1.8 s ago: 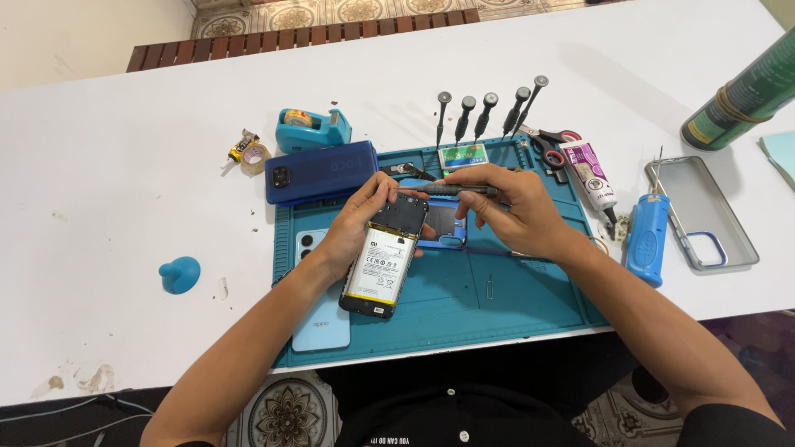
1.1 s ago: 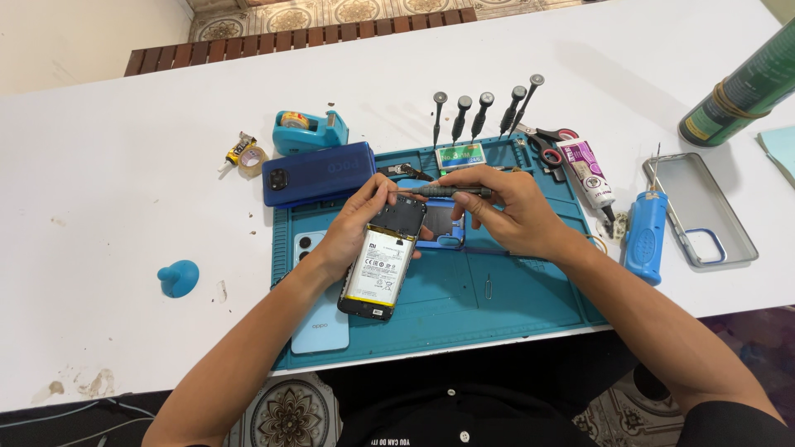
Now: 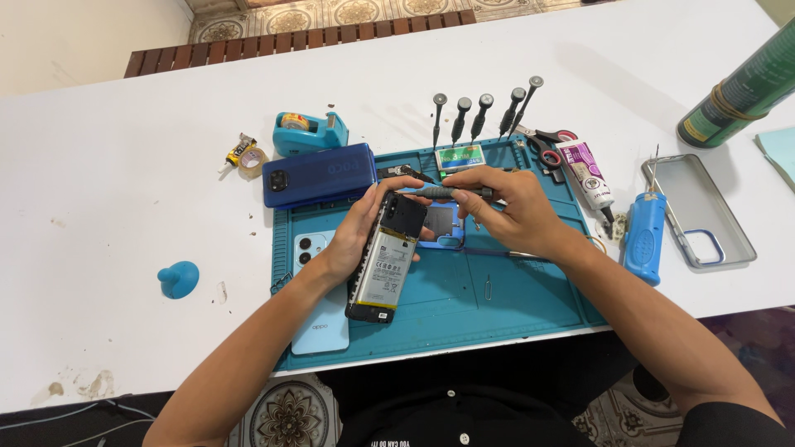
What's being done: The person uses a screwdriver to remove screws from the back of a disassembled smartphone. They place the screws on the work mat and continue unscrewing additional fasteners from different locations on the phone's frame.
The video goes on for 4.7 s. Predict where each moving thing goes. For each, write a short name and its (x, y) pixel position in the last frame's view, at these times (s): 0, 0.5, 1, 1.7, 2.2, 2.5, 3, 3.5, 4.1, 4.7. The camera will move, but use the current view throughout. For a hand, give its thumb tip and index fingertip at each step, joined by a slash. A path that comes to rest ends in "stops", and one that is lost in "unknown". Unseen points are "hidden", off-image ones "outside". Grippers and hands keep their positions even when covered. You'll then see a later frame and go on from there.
opened smartphone with exposed battery: (386, 258) (382, 263) (385, 263) (372, 267) (379, 238) (384, 252) (382, 241) (372, 248) (366, 239) (367, 235)
gray precision screwdriver: (447, 192) (442, 197) (444, 196) (436, 200) (434, 221) (440, 233) (443, 221) (433, 232) (426, 223) (435, 219)
small black phone speaker cover: (370, 314) (375, 323) (381, 324) (356, 325) (365, 315) (371, 308) (381, 296) stops
left hand: (370, 186)/(419, 185) (369, 193)/(418, 180) (374, 196)/(419, 179) (375, 195)/(414, 183) (391, 253)/(376, 176) (398, 277)/(375, 173) (387, 249)/(395, 216) (365, 261)/(392, 231) (362, 246)/(379, 226) (364, 240)/(384, 221)
right hand: (455, 198)/(447, 185) (448, 208)/(442, 189) (443, 209)/(443, 189) (439, 215)/(438, 196) (442, 238)/(433, 208) (446, 251)/(440, 222) (447, 240)/(440, 207) (441, 248)/(428, 216) (433, 236)/(427, 218) (433, 233)/(433, 209)

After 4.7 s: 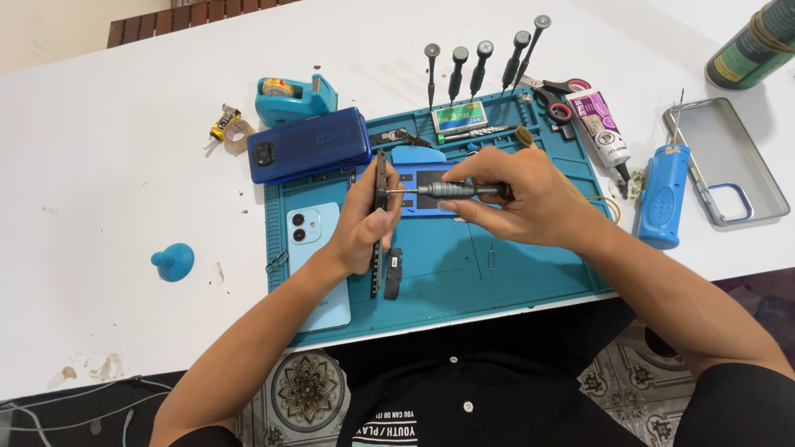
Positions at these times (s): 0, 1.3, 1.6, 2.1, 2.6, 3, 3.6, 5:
opened smartphone with exposed battery: (379, 211) (319, 144) (353, 160) (371, 166) (396, 159) (381, 150) (382, 151) (389, 151)
gray precision screwdriver: (451, 190) (418, 257) (460, 176) (453, 169) (457, 161) (455, 165) (456, 168) (461, 151)
small black phone speaker cover: (394, 273) hidden (400, 208) (403, 216) (405, 210) (395, 211) (398, 211) (420, 208)
left hand: (376, 218)/(396, 194) (254, 118)/(326, 99) (350, 154)/(363, 108) (385, 170)/(387, 124) (400, 202)/(400, 131) (391, 187)/(378, 117) (395, 193)/(380, 115) (415, 210)/(382, 118)
right hand: (450, 205)/(448, 179) (425, 262)/(419, 248) (423, 211)/(436, 197) (422, 212)/(448, 196) (425, 206)/(463, 186) (429, 207)/(464, 187) (424, 204)/(458, 194) (433, 191)/(461, 180)

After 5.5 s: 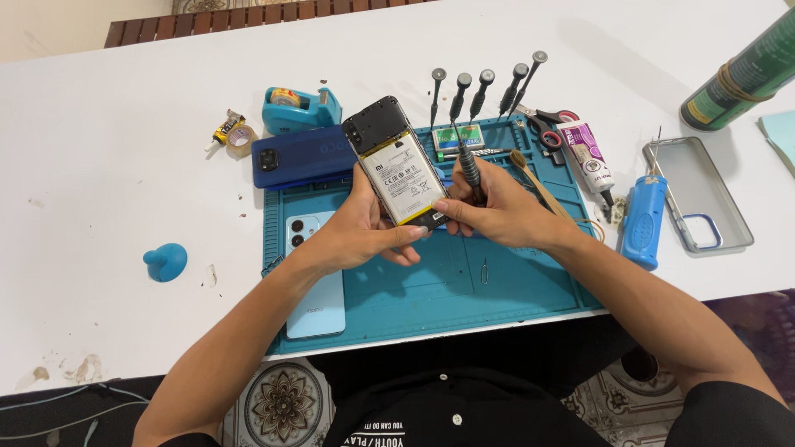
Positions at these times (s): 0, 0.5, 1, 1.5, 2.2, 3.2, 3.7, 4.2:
opened smartphone with exposed battery: (396, 168) (397, 168) (397, 161) (395, 158) (400, 162) (371, 148) (338, 137) (356, 159)
gray precision screwdriver: (468, 164) (465, 166) (468, 163) (472, 159) (467, 163) (499, 115) (472, 156) (489, 165)
small black phone speaker cover: (426, 220) (426, 217) (426, 216) (428, 211) (428, 218) (404, 191) (375, 177) (385, 210)
left hand: (416, 229)/(383, 146) (418, 226)/(385, 150) (419, 225)/(381, 138) (421, 220)/(375, 139) (416, 205)/(390, 147) (370, 162)/(366, 136) (368, 165)/(344, 120) (329, 146)/(360, 136)
right hand: (438, 203)/(468, 197) (437, 211)/(466, 198) (440, 201)/(466, 194) (439, 193)/(472, 190) (439, 193)/(471, 194) (503, 122)/(506, 149) (471, 169)/(469, 149) (483, 180)/(480, 164)

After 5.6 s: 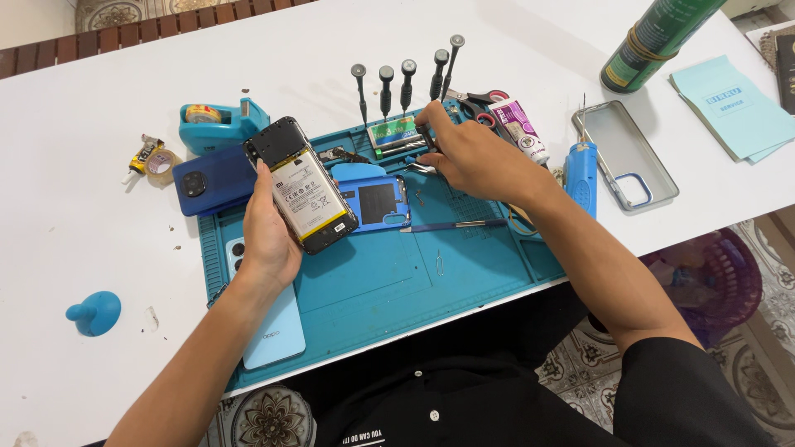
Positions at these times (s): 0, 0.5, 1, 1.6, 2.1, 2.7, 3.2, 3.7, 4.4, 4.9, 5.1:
opened smartphone with exposed battery: (302, 185) (311, 188) (333, 196) (344, 201) (351, 199) (349, 200) (349, 200) (348, 201) stops
gray precision screwdriver: (429, 139) (417, 138) (411, 133) (414, 132) (411, 134) (412, 146) (417, 142) (375, 183) (381, 174) stops
small black phone speaker cover: (330, 233) (336, 241) (350, 254) (355, 258) stops
left hand: (260, 164)/(306, 159) (293, 164)/(320, 169) (350, 196)/(347, 177) (361, 208)/(354, 182) (366, 217)/(355, 180) (361, 211)/(353, 181) (361, 211)/(355, 180) (352, 198)/(354, 182) (329, 189)/(335, 187) (329, 189)/(335, 194) (327, 189)/(336, 194)
right hand: (421, 159)/(426, 125) (410, 152)/(413, 98) (415, 139)/(418, 97) (418, 139)/(426, 98) (416, 142)/(421, 100) (417, 151)/(415, 109) (422, 148)/(425, 105) (390, 193)/(370, 173) (392, 186)/(380, 161) stops

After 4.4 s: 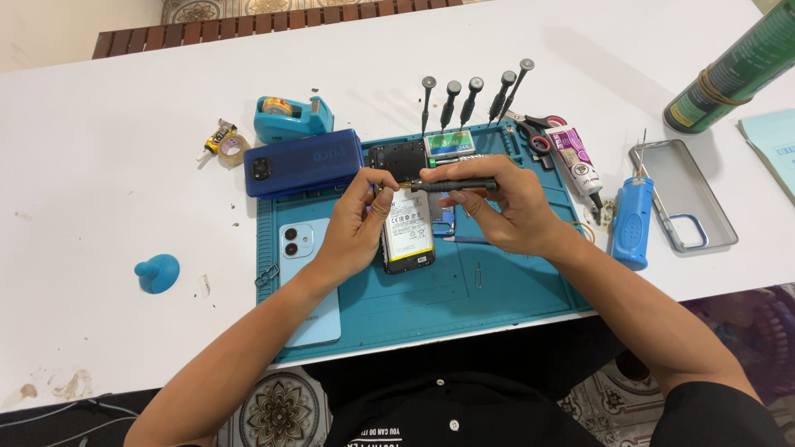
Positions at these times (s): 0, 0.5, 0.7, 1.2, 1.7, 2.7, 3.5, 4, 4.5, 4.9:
gray precision screwdriver: (447, 185) (447, 184) (444, 186) (443, 183) (443, 180) (443, 172) (441, 177) (424, 195) (429, 201) (420, 197)
left hand: (391, 193)/(395, 192) (390, 193)/(394, 198) (388, 193)/(394, 198) (387, 192)/(395, 198) (391, 193)/(395, 172) (405, 217)/(386, 149) (405, 218)/(369, 141) (406, 219)/(373, 144) (403, 220)/(371, 143) (413, 236)/(361, 146)
right hand: (455, 199)/(450, 173) (453, 197)/(447, 169) (452, 199)/(445, 171) (450, 196)/(446, 169) (452, 192)/(447, 164) (452, 178)/(457, 165) (443, 188)/(454, 171) (431, 215)/(439, 196) (424, 219)/(440, 194) (423, 212)/(428, 195)

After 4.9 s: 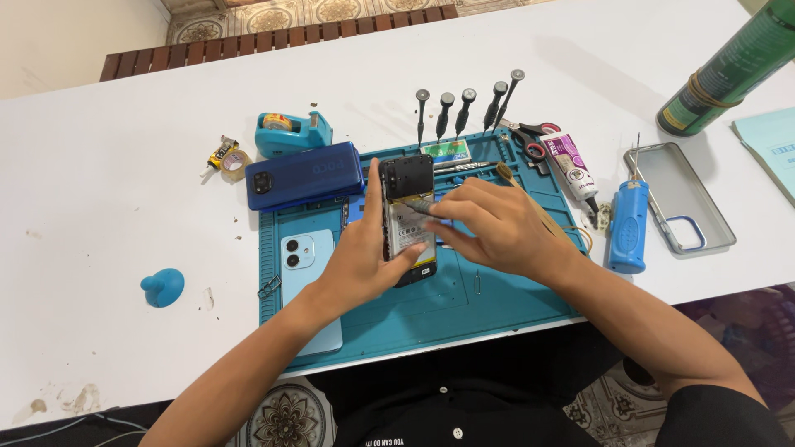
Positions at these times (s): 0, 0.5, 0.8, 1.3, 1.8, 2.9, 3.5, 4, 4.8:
opened smartphone with exposed battery: (409, 220) (395, 215) (397, 215) (400, 215) (397, 214) (395, 213) (383, 207) (372, 209) (371, 209)
gray precision screwdriver: (427, 211) (433, 210) (440, 209) (449, 206) (443, 205) (442, 204) (469, 164) (484, 180) (481, 166)
small black phone speaker cover: (419, 273) (411, 265) (409, 264) (407, 264) (405, 264) (401, 266) (381, 262) (374, 263) (373, 263)
left hand: (420, 248)/(367, 162) (407, 235)/(380, 175) (404, 238)/(372, 165) (404, 241)/(381, 165) (402, 239)/(378, 162) (400, 237)/(377, 162) (390, 219)/(374, 174) (381, 205)/(365, 181) (380, 205)/(365, 182)
right hand: (430, 225)/(435, 209) (426, 227)/(429, 196) (433, 223)/(434, 192) (441, 221)/(452, 197) (436, 217)/(437, 197) (434, 220)/(437, 191) (464, 178)/(464, 156) (479, 195)/(471, 181) (481, 189)/(467, 146)

